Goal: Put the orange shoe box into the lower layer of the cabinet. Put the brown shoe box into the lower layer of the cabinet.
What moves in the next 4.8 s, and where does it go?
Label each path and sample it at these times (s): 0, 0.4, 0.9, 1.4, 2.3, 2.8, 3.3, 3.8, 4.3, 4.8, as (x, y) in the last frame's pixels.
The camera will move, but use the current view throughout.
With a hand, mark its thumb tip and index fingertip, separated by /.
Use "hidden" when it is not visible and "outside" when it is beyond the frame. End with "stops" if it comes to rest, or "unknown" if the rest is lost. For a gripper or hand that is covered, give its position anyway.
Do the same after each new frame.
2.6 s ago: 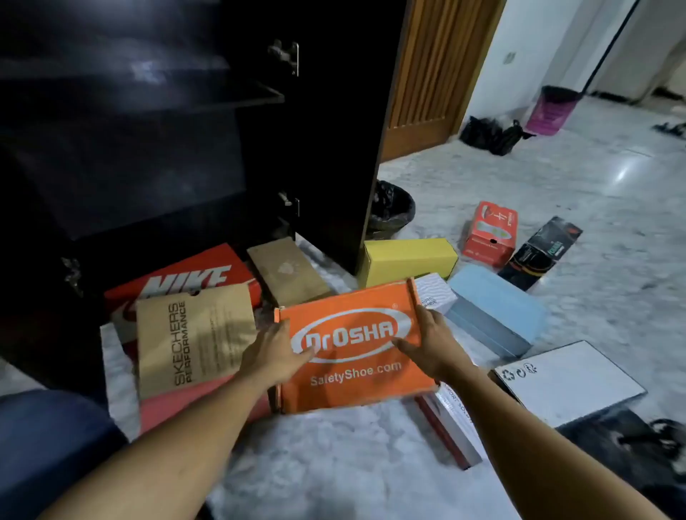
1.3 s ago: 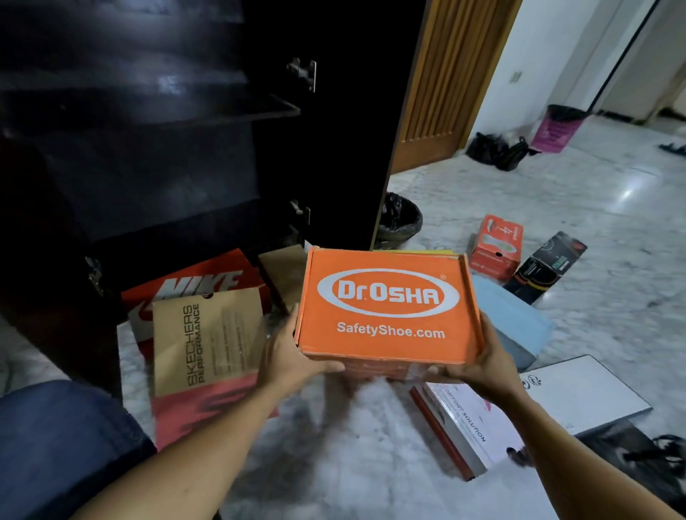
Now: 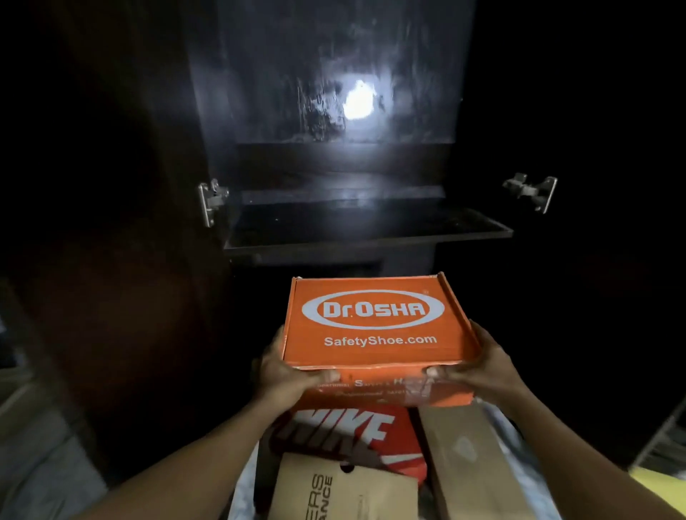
orange Dr. Osha shoe box: (377, 330) (343, 328) (323, 338) (320, 331) (314, 338) stops
brown and red Skechers shoe box: (345, 491) (345, 491) (345, 491) (345, 491) (345, 491) outside outside outside outside outside
left hand: (344, 375)/(299, 327) (314, 352)/(286, 323) (301, 355)/(272, 341) (301, 354)/(269, 340) (314, 381)/(262, 327) outside outside outside outside outside
right hand: (431, 384)/(452, 321) (380, 346)/(402, 318) (357, 347)/(378, 330) (359, 348)/(376, 334) (373, 370)/(398, 335) outside/(412, 485) outside/(392, 484) outside outside outside

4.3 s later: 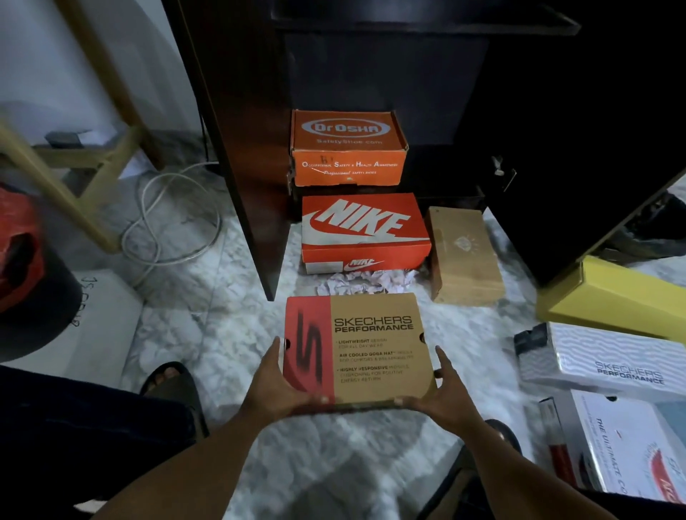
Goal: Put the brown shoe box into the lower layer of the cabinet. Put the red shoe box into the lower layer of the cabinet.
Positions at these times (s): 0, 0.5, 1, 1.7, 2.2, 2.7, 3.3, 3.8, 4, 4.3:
brown and red Skechers shoe box: (357, 350) (373, 330) (413, 172) (359, 117) (346, 97) (364, 91) stops
red Nike shoe box: (362, 231) (362, 231) (362, 231) (362, 231) (362, 231) (365, 224) (360, 228) (400, 167) (402, 112) (380, 83)
left hand: (329, 401)/(304, 349) (343, 395)/(304, 314) (380, 235)/(322, 157) (339, 141)/(304, 129) (326, 126)/(296, 112) (348, 205)/(316, 189) (341, 259)/(312, 234) (366, 200)/(334, 167) (366, 152)/(330, 116) (345, 111)/(310, 89)
right hand: (397, 402)/(438, 347) (406, 396)/(433, 333) (454, 237)/(489, 185) (396, 139)/(421, 129) (372, 139)/(387, 117) (397, 208)/(414, 185) (398, 258)/(410, 225) (443, 216)/(457, 173) (444, 172)/(463, 125) (423, 121)/(443, 88)

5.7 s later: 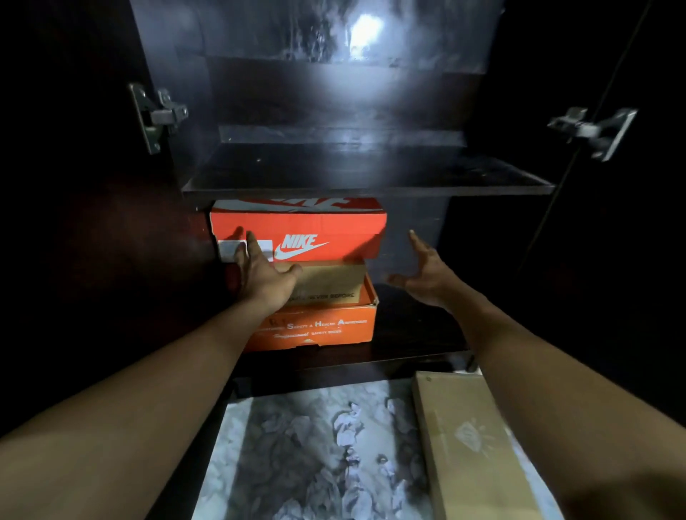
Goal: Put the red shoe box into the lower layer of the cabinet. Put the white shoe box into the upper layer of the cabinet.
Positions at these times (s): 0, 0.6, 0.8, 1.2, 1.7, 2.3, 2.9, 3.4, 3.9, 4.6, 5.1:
white and red Skechers Arch Fit shoe box: hidden hidden hidden hidden hidden hidden hidden hidden outside (609, 99) (531, 129)
left hand: (298, 262)/(244, 228) (586, 308)/(468, 188) outside/(583, 272) outside outside outside outside outside/(627, 456) (534, 177)/(425, 117) (560, 156)/(489, 105) (503, 149)/(465, 106)
right hand: (382, 279)/(411, 234) outside outside outside outside unknown

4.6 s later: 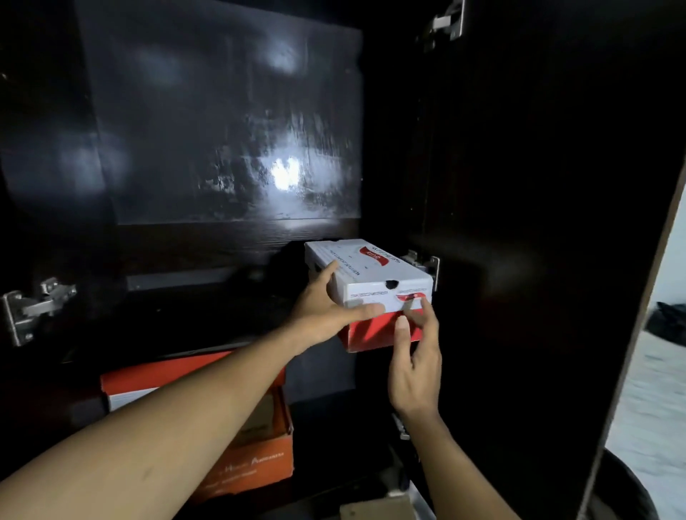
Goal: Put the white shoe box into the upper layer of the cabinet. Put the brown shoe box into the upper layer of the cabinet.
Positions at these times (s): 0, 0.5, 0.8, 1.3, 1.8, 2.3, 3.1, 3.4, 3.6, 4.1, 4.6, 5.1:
brown shoe box with diamond logo: (377, 509) (377, 509) (377, 509) (377, 509) outside outside (390, 308) (397, 255) (391, 238) (390, 227) (364, 228) (358, 227)
left hand: (380, 307)/(337, 263) (364, 287)/(333, 254) (367, 285)/(332, 251) outside/(370, 472) outside/(351, 495) outside (336, 318)/(305, 246) (346, 231)/(305, 196) (338, 210)/(313, 194) (398, 243)/(354, 215) (362, 227)/(339, 221) (371, 245)/(335, 220)
right hand: (403, 317)/(420, 294) (368, 313)/(388, 285) (374, 319)/(391, 288) outside outside outside (438, 392)/(515, 313) (430, 309)/(482, 257) (407, 290)/(464, 241) (403, 266)/(414, 232) (371, 249)/(383, 224) (401, 266)/(409, 239)

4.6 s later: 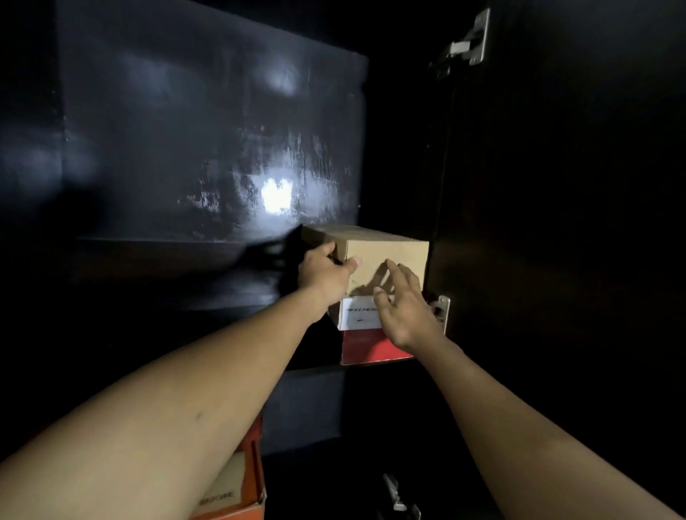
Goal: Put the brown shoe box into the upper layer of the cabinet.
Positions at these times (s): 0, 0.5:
left hand: (364, 257)/(337, 249) (376, 279)/(334, 248)
right hand: (375, 284)/(388, 255) (411, 306)/(419, 275)

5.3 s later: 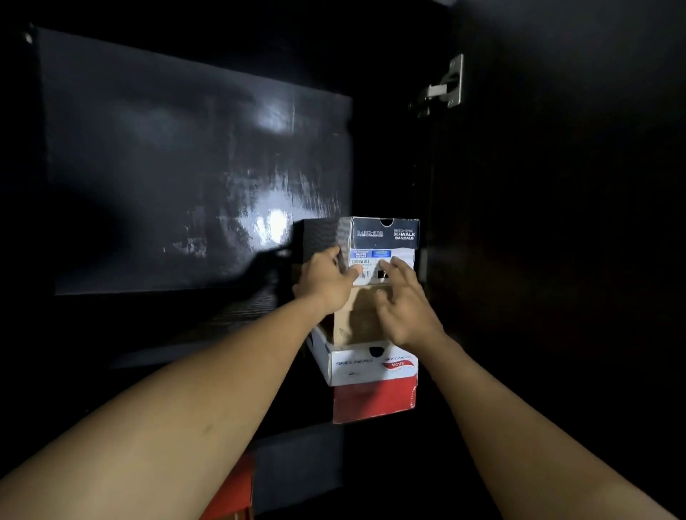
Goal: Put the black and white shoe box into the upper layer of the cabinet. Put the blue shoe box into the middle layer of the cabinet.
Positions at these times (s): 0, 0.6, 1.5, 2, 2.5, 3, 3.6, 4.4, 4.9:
left hand: (363, 265)/(338, 248) (391, 304)/(356, 272) unknown
right hand: (376, 288)/(381, 261) (430, 324)/(443, 283) unknown

